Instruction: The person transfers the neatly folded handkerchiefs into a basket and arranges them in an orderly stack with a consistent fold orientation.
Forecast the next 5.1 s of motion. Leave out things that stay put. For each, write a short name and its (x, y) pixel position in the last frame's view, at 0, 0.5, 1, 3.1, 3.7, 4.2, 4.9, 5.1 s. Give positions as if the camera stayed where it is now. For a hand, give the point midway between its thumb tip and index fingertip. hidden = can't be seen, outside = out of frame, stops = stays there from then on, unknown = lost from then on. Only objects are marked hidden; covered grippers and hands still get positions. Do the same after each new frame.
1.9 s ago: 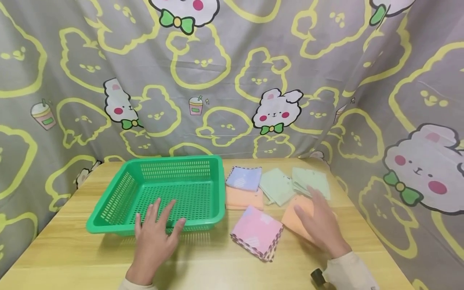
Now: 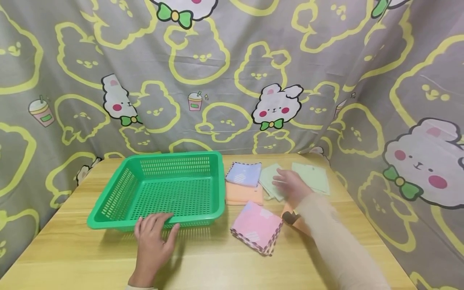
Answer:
right hand: (279, 172) (269, 176) (263, 178) unknown

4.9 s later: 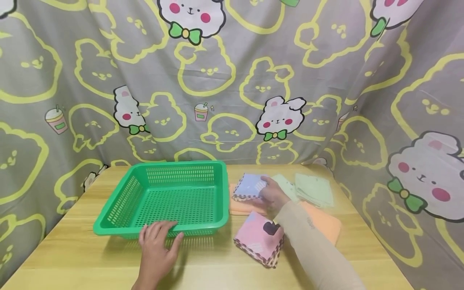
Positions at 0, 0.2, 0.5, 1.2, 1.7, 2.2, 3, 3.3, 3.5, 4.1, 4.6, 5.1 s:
blue handkerchief with striped edging: (249, 186) (250, 185) (253, 183) (254, 180) (255, 177) (254, 174) (252, 171) (251, 170) (251, 170) (247, 168) (245, 165) (243, 162)
right hand: (262, 187) (262, 184) (263, 182) (263, 177) (262, 174) (262, 171) (260, 166) (259, 164) (259, 164) (256, 162) (253, 158) (252, 155)

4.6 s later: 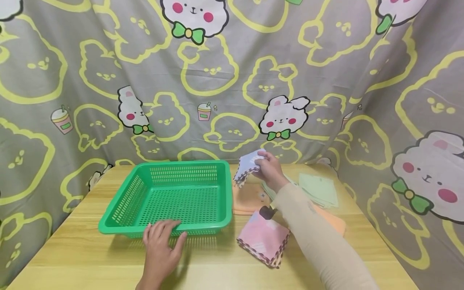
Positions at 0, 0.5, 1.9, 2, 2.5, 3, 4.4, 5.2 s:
blue handkerchief with striped edging: (248, 164) (246, 162) (237, 162) (236, 162) (231, 162) (227, 162) (215, 166) (206, 176)
right hand: (257, 157) (255, 155) (244, 155) (243, 155) (238, 155) (234, 155) (223, 157) (212, 169)

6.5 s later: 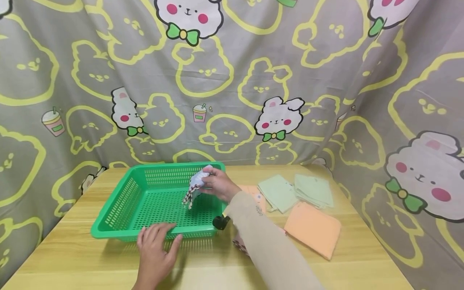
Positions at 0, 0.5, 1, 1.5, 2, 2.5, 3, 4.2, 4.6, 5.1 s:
blue handkerchief with striped edging: (196, 183) (195, 188) (194, 190) (193, 192) (185, 196) (190, 201) (193, 200) (195, 200) stops
right hand: (200, 176) (198, 178) (197, 179) (196, 180) (189, 184) (192, 192) (197, 187) (198, 185) (197, 184) (199, 178)

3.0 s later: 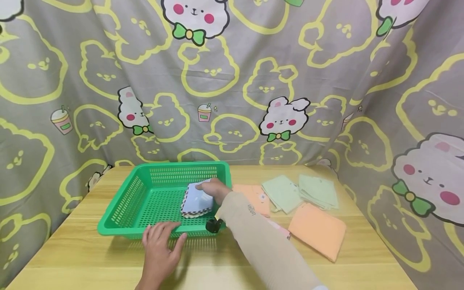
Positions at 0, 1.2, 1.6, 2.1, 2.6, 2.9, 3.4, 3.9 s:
right hand: (201, 187) (202, 185) (202, 184) (204, 177) (217, 167) (232, 165) (259, 164) (283, 168)

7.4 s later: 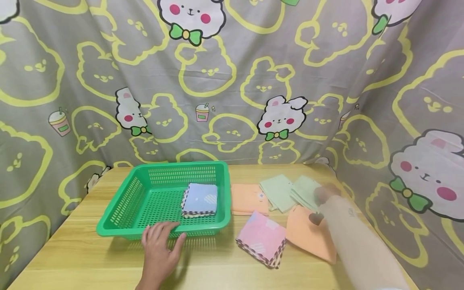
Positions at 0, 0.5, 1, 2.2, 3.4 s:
light green folded handkerchief: hidden hidden (308, 192) (308, 189) (304, 179)

